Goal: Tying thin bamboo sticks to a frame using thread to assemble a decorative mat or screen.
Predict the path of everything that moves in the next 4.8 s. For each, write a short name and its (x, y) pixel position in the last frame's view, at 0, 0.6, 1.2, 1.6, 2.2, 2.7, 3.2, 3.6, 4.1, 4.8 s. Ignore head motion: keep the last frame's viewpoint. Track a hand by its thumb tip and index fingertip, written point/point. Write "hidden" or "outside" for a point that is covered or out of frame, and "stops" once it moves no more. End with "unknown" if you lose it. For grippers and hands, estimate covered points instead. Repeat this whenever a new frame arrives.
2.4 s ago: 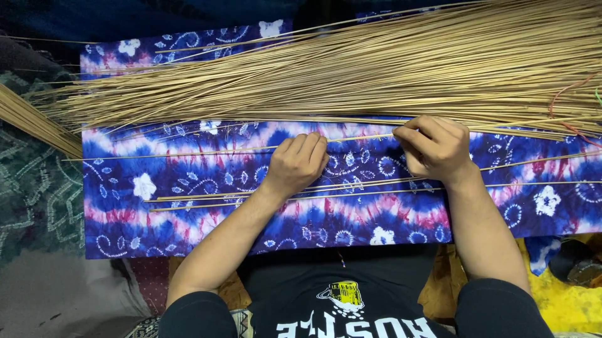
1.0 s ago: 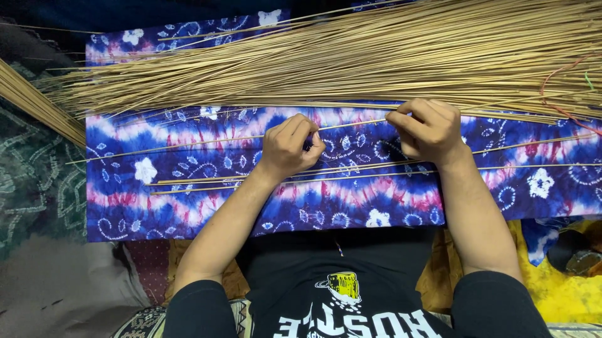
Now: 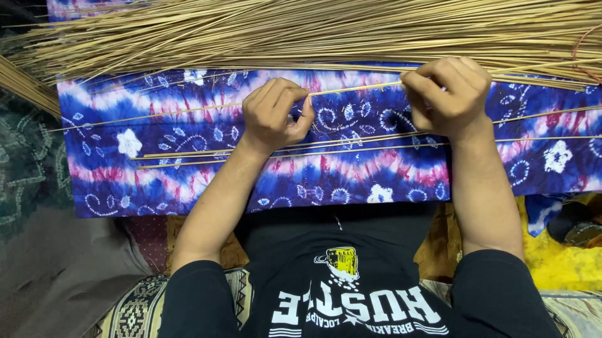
thin bamboo stick: (329, 92) (337, 103) (337, 106) (337, 105) (340, 101) stops
left hand: (307, 95)/(304, 96) (331, 104)/(323, 104) (332, 107)/(327, 109) (325, 109)/(329, 109) (335, 106)/(332, 103) (335, 109)/(332, 106) (337, 104)/(330, 100) (334, 102)/(331, 97) (338, 106)/(333, 106) (337, 104)/(330, 100)
right hand: (419, 78)/(406, 79) (352, 102)/(352, 101) (349, 104)/(348, 101) (351, 102)/(351, 102) (354, 101)/(350, 97) (358, 106)/(347, 96) (361, 103)/(349, 95) (366, 98)/(351, 92) (363, 100)/(350, 94) (362, 102)/(351, 95)

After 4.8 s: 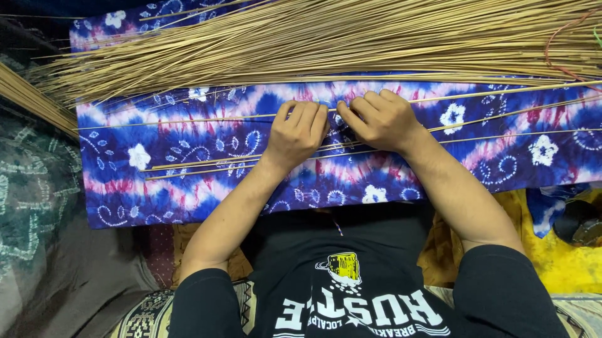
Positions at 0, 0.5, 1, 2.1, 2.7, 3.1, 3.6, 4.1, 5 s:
left hand: (328, 112)/(322, 109) (318, 107)/(317, 103) (309, 99)/(308, 100) (309, 104)/(307, 105) (308, 106)/(309, 110) (303, 101)/(307, 104) (315, 111)/(312, 108) (317, 110)/(315, 106) (311, 104)/(309, 101)
right hand: (351, 108)/(341, 103) (359, 103)/(345, 96) (363, 93)/(358, 93) (367, 98)/(361, 96) (372, 102)/(359, 94) (374, 102)/(360, 94) (372, 104)/(359, 95) (371, 107)/(358, 97) (374, 94)/(361, 91)

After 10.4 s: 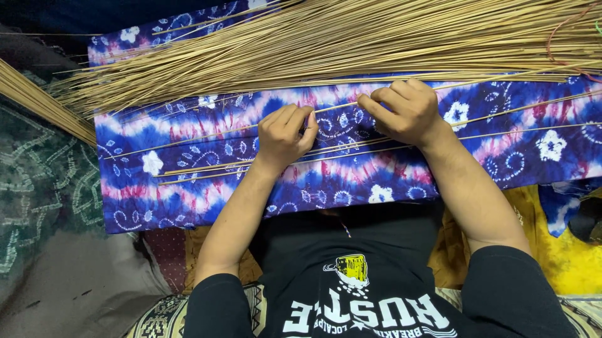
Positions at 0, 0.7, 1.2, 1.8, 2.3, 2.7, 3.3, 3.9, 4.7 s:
thin bamboo stick: (337, 107) (337, 109) (334, 108) (335, 114) (334, 116) (334, 116) (333, 117) (331, 116) (327, 119)
left hand: (310, 113)/(311, 113) (322, 111)/(317, 112) (319, 111)/(318, 112) (319, 115)/(317, 118) stops
right hand: (372, 103)/(362, 98) (361, 104)/(355, 100) (363, 101)/(354, 95) (363, 114)/(350, 116) (358, 117)/(346, 118) (360, 114)/(349, 119) (361, 117)/(347, 120) (360, 111)/(340, 110) (356, 117)/(339, 115)

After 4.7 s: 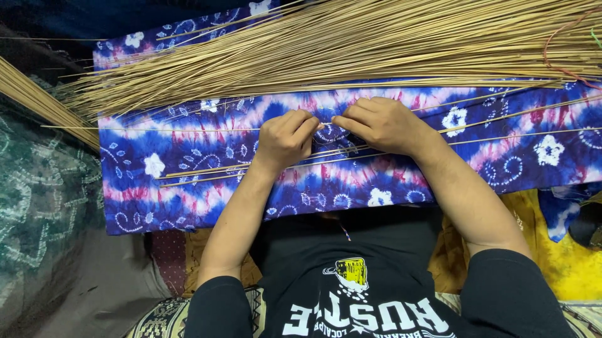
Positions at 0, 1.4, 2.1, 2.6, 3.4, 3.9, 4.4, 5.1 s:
left hand: (314, 120)/(314, 127) (311, 119)/(313, 126) (308, 121)/(313, 125) (298, 121)/(292, 121) (314, 125)/(318, 129) stops
right hand: (355, 122)/(338, 120) (353, 120)/(338, 117) (343, 118)/(340, 117) (368, 108)/(371, 101) (356, 116)/(355, 114) (356, 114)/(360, 118) (358, 111)/(358, 115) (360, 110)/(357, 114)

